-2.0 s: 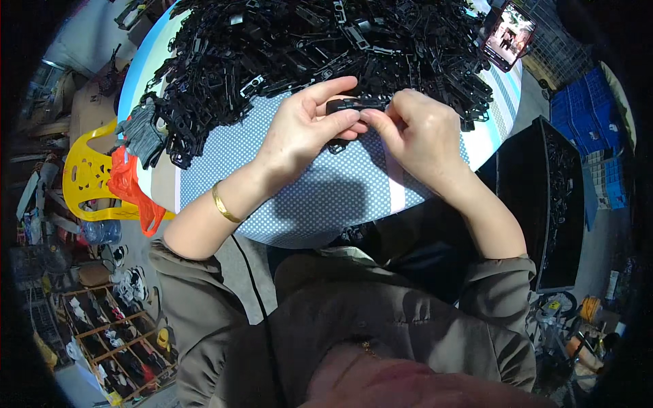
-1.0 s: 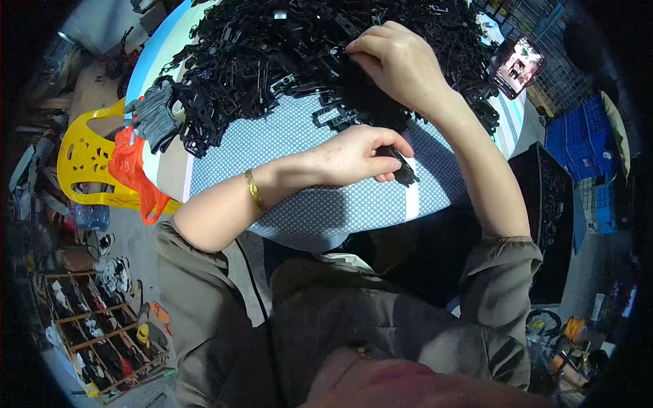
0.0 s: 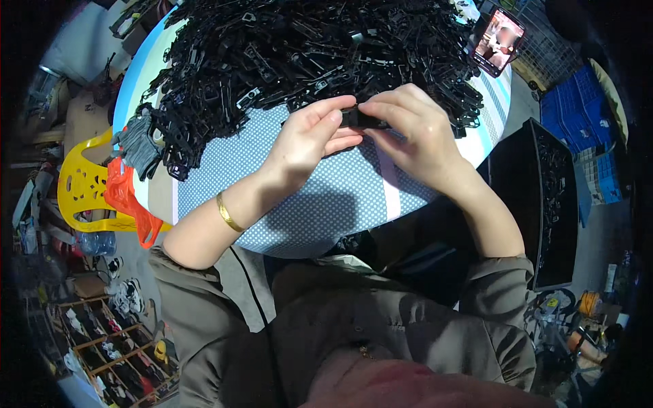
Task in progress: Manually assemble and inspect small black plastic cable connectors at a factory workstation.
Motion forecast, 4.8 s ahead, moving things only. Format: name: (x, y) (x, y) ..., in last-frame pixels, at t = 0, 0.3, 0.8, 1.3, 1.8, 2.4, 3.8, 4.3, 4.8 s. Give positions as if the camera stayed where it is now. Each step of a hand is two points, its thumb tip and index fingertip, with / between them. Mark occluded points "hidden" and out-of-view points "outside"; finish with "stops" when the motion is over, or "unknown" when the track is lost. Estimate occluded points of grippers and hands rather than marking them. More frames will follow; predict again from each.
black plastic connector body: (353, 118) (336, 117) (353, 127) hidden hidden hidden hidden hidden hidden
black plastic connector frame: (371, 119) (343, 115) (358, 127) hidden hidden hidden hidden hidden hidden
black plastic connector body: hidden hidden hidden (430, 122) (399, 101) (310, 87) (353, 104) (349, 108) (332, 82)
small black plastic insert: hidden hidden hidden hidden hidden (356, 113) (380, 106) (363, 108) hidden
left hand: (336, 112)/(350, 103) (344, 123)/(345, 102) (349, 130)/(354, 97) (379, 246)/(404, 231) (368, 147)/(367, 130) (293, 75)/(318, 72) (332, 102)/(344, 87) (335, 110)/(343, 89) (308, 83)/(311, 62)
right hand: (374, 130)/(366, 107) (362, 137)/(354, 114) (373, 140)/(365, 117) (453, 135)/(460, 117) (419, 109)/(425, 104) (368, 128)/(370, 113) (388, 108)/(389, 104) (374, 107)/(380, 108) (361, 96)/(368, 93)

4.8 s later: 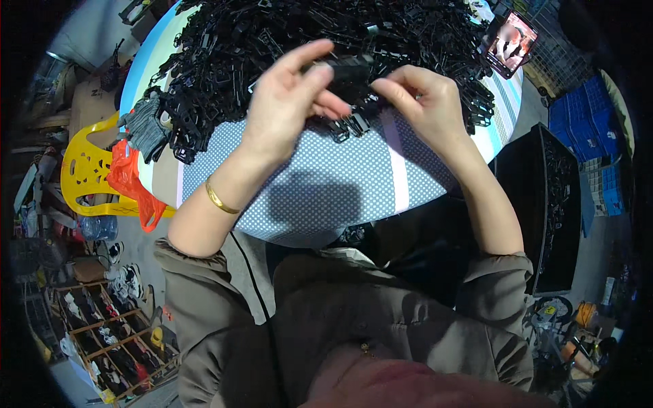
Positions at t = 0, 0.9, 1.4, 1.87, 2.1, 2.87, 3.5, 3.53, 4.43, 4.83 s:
black plastic connector body: (349, 71) (348, 71) (361, 91) (354, 98) (358, 99) hidden hidden hidden hidden hidden
black plastic connector frame: hidden (388, 68) (379, 90) (362, 97) (366, 98) hidden hidden hidden hidden hidden
black plastic connector body: hidden hidden hidden hidden hidden hidden (308, 77) (304, 74) (363, 152) (350, 133)
small black plastic insert: hidden hidden hidden hidden hidden hidden (361, 137) (361, 136) (383, 109) (381, 98)
left hand: (326, 71)/(328, 51) (317, 66)/(329, 54) (341, 89)/(350, 76) (355, 99)/(352, 70) (355, 105)/(356, 70) (322, 106)/(326, 93) (302, 89)/(295, 76) (301, 85)/(295, 66) (367, 127)/(369, 127) (359, 103)/(354, 104)
right hand: (377, 87)/(383, 85) (395, 70)/(388, 44) (377, 103)/(372, 74) (369, 115)/(369, 79) (377, 111)/(370, 90) (362, 141)/(362, 124) (376, 147)/(386, 141) (374, 145)/(382, 135) (386, 124)/(386, 93) (402, 99)/(392, 84)

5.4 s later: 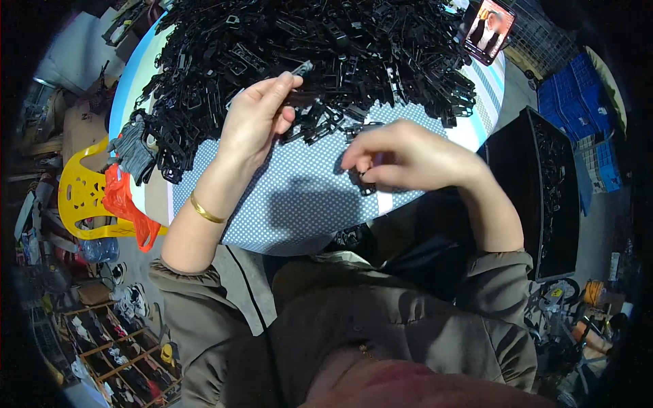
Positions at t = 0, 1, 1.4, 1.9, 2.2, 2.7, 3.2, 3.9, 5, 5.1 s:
black plastic connector body: (300, 70) (330, 106) (333, 107) (334, 112) (327, 100) (279, 52) (297, 68) (325, 95) hidden hidden
black plastic connector frame: hidden hidden hidden hidden hidden hidden (316, 85) (342, 93) hidden hidden
left hand: (289, 79)/(299, 81) (316, 88)/(338, 99) (319, 95)/(336, 96) (325, 101)/(340, 98) (316, 94)/(335, 84) (249, 58)/(263, 47) (270, 70)/(284, 61) (305, 89)/(321, 78) (370, 208)/(392, 177) (366, 196)/(386, 169)
right hand: (368, 174)/(350, 161) (360, 122)/(351, 109) (360, 116)/(353, 104) (357, 117)/(349, 105) (352, 116)/(333, 100) (315, 146)/(298, 129) (328, 101)/(327, 78) (356, 105)/(343, 78) (391, 123)/(390, 118) (387, 129)/(386, 119)

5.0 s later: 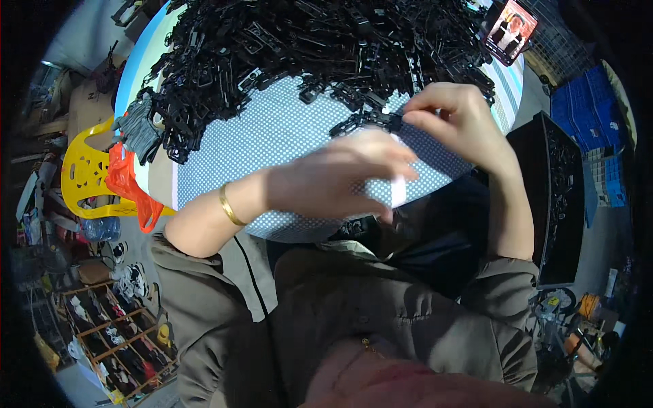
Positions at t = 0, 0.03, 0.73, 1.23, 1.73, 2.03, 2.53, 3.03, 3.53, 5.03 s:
black plastic connector body: hidden hidden (300, 53) (343, 96) (351, 104) (357, 94) (357, 81) (362, 82) (353, 94) (371, 105)
small black plastic insert: hidden hidden hidden (382, 105) (390, 92) (394, 93) (387, 84) (380, 82) hidden hidden
left hand: (386, 200)/(411, 171) (383, 188)/(406, 161) (292, 59)/(293, 38) (353, 104)/(360, 85) (344, 111)/(343, 98) (349, 108)/(352, 83) (326, 66)/(341, 56) (336, 77)/(348, 63) (350, 94)/(349, 66) (351, 96)/(366, 89)
right hand: (412, 115)/(411, 110) (408, 121)/(407, 111) (408, 124)/(393, 100) (403, 114)/(382, 76) (395, 99)/(392, 93) (388, 106)/(391, 100) (396, 96)/(396, 86) (387, 83)/(388, 81) (376, 88)/(390, 94) (393, 107)/(391, 82)

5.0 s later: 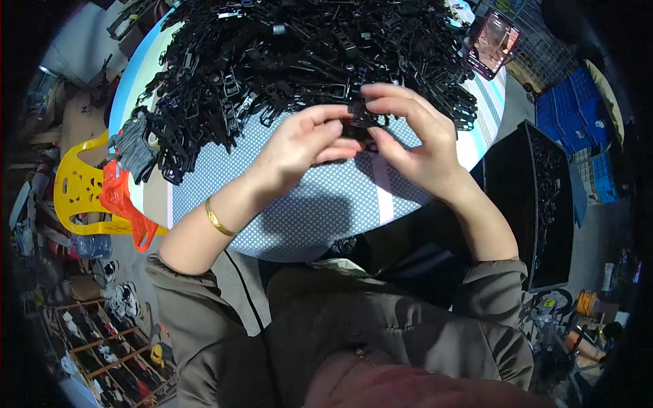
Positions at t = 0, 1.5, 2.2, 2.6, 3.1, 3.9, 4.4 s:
black plastic connector body: (354, 129) (389, 242) hidden hidden hidden hidden hidden
black plastic connector body: hidden hidden hidden (330, 114) (332, 100) (357, 121) (347, 131)
small black plastic insert: hidden hidden (374, 148) (371, 159) (381, 118) (375, 121) hidden
left hand: (336, 121)/(350, 113) (369, 249)/(385, 237) (287, 91)/(291, 80) (319, 118)/(333, 102) (321, 103)/(320, 88) (337, 120)/(347, 106) (346, 133)/(350, 112)
right hand: (375, 130)/(372, 106) (361, 156)/(365, 132) (379, 159)/(378, 147) (387, 166)/(379, 150) (390, 137)/(380, 107) (381, 127)/(387, 125) (369, 135)/(384, 139)

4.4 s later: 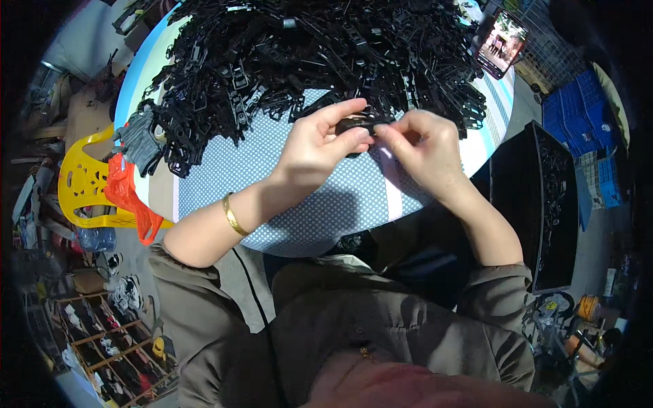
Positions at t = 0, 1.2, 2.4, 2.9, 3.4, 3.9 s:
black plastic connector body: (357, 125) (371, 126) (385, 143) hidden hidden hidden
black plastic connector frame: hidden (387, 100) (392, 142) hidden hidden hidden
black plastic connector body: hidden hidden hidden (269, 118) (341, 95) (350, 110)
small black plastic insert: hidden hidden hidden (348, 148) (364, 124) (374, 109)
left hand: (357, 127)/(361, 107) (342, 111)/(364, 110) (370, 143)/(379, 109) (247, 114)/(256, 101) (329, 92)/(331, 91) (331, 94)/(343, 98)
right hand: (380, 129)/(394, 135) (383, 98)/(381, 85) (403, 155)/(398, 139) (364, 159)/(360, 143) (374, 141)/(373, 139) (383, 110)/(379, 108)

